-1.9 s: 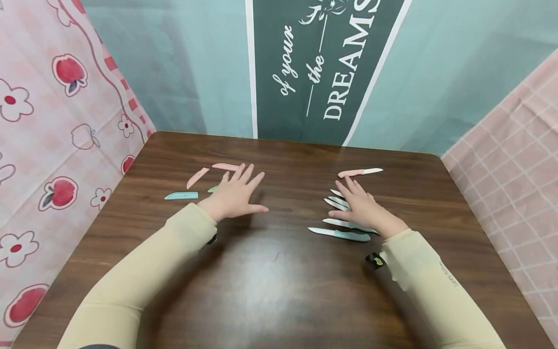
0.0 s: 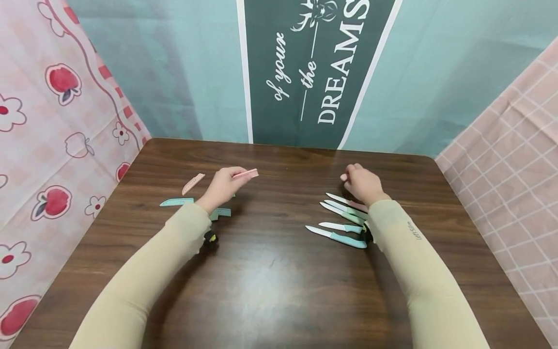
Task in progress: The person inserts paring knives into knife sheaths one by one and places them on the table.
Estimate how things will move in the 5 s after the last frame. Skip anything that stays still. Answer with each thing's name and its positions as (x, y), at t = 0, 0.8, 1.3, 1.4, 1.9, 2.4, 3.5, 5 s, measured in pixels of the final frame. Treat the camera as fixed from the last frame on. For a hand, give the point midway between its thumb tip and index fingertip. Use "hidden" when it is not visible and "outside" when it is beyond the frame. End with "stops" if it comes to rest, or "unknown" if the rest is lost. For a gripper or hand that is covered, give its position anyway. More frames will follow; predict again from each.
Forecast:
pink paring knife: (350, 175) (339, 189) (328, 199) (328, 201) (328, 202) (327, 201) (319, 204) (314, 204)
pink knife sheath: (245, 174) (269, 194) (277, 205) (278, 205) (279, 201) (278, 197) (278, 200) (282, 202)
left hand: (256, 177) (282, 192) (289, 202) (290, 202) (285, 197) (282, 192) (284, 193) (289, 196)
right hand: (355, 178) (370, 186) (356, 190) (354, 191) (354, 194) (350, 194) (341, 196) (335, 198)

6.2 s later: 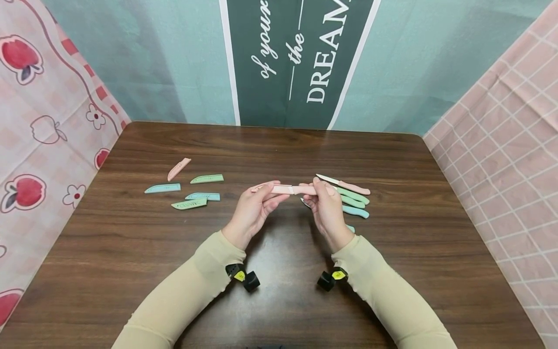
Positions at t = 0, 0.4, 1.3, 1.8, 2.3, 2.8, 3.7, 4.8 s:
pink paring knife: (298, 190) (302, 177) (285, 168) stops
pink knife sheath: (274, 189) (279, 176) (266, 167) (265, 170) (264, 170) (264, 170) (264, 170) hidden
pink paring knife: (343, 184) (343, 184) (343, 184) (343, 185) (344, 185) (345, 184) (349, 178) (330, 171)
pink knife sheath: (179, 169) (179, 169) (179, 169) (179, 169) (179, 168) (179, 168) (217, 152) (272, 172)
left hand: (281, 183) (275, 173) (268, 166) (263, 168) (220, 156) (176, 173) (217, 152) (275, 165)
right hand: (319, 183) (336, 171) (369, 184) (365, 189) (366, 190) (365, 191) (375, 183) (355, 160)

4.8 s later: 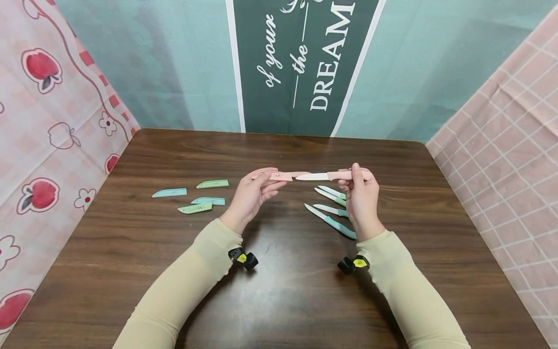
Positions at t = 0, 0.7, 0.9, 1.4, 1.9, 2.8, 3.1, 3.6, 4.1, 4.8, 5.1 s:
pink paring knife: (331, 175) (327, 176) (327, 176) (326, 178) (326, 178) (320, 179) (319, 180) (316, 181) (313, 182) (308, 185) (306, 186)
right hand: (357, 166) (351, 167) (351, 167) (350, 170) (349, 170) (344, 173) (342, 175) (339, 175) (335, 176) (331, 180) (328, 182)

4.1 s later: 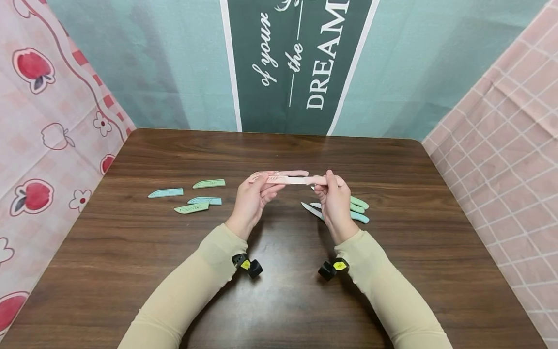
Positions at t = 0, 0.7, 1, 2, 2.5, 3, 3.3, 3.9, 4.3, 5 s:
pink paring knife: (309, 180) (304, 184) (302, 185) (298, 186) (297, 187) (297, 188) (305, 178) (292, 179) (286, 187) (285, 186)
pink knife sheath: (269, 179) (273, 182) (273, 184) (272, 185) (272, 186) (274, 187) (282, 179) (271, 178) (268, 188) (266, 186)
left hand: (275, 173) (279, 177) (279, 178) (277, 179) (278, 180) (279, 181) (283, 175) (269, 181) (265, 189) (239, 176)
right hand: (331, 174) (326, 178) (324, 180) (319, 182) (317, 184) (318, 185) (327, 174) (313, 181) (305, 187) (305, 186)

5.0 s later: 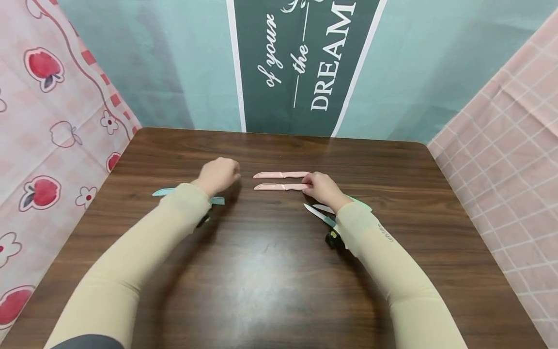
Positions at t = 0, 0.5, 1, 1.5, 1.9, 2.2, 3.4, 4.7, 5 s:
green paring knife: (347, 198) (347, 198) (347, 198) (348, 198) (352, 197) (362, 188) (328, 186) (315, 188) (314, 188)
green knife sheath: (213, 183) (213, 183) (219, 183) (219, 182) (226, 169) (233, 172) (268, 187) stops
left hand: (242, 176) (211, 180) (215, 185) (215, 185) (227, 171) (231, 170) (274, 180) stops
right hand: (309, 187) (342, 187) (366, 201) (369, 205) (376, 202) (387, 188) (357, 174) (340, 180) (340, 180)

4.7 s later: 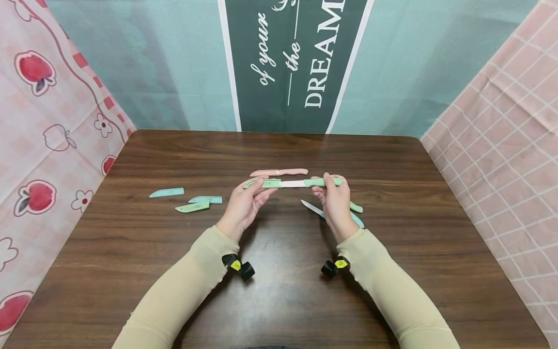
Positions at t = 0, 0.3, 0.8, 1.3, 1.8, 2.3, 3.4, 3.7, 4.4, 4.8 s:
green paring knife: (309, 182) (308, 183) (305, 182) (303, 182) (302, 182) (300, 181) (298, 181) stops
right hand: (335, 175) (335, 175) (330, 175) (329, 175) (328, 176) (326, 175) (323, 175) stops

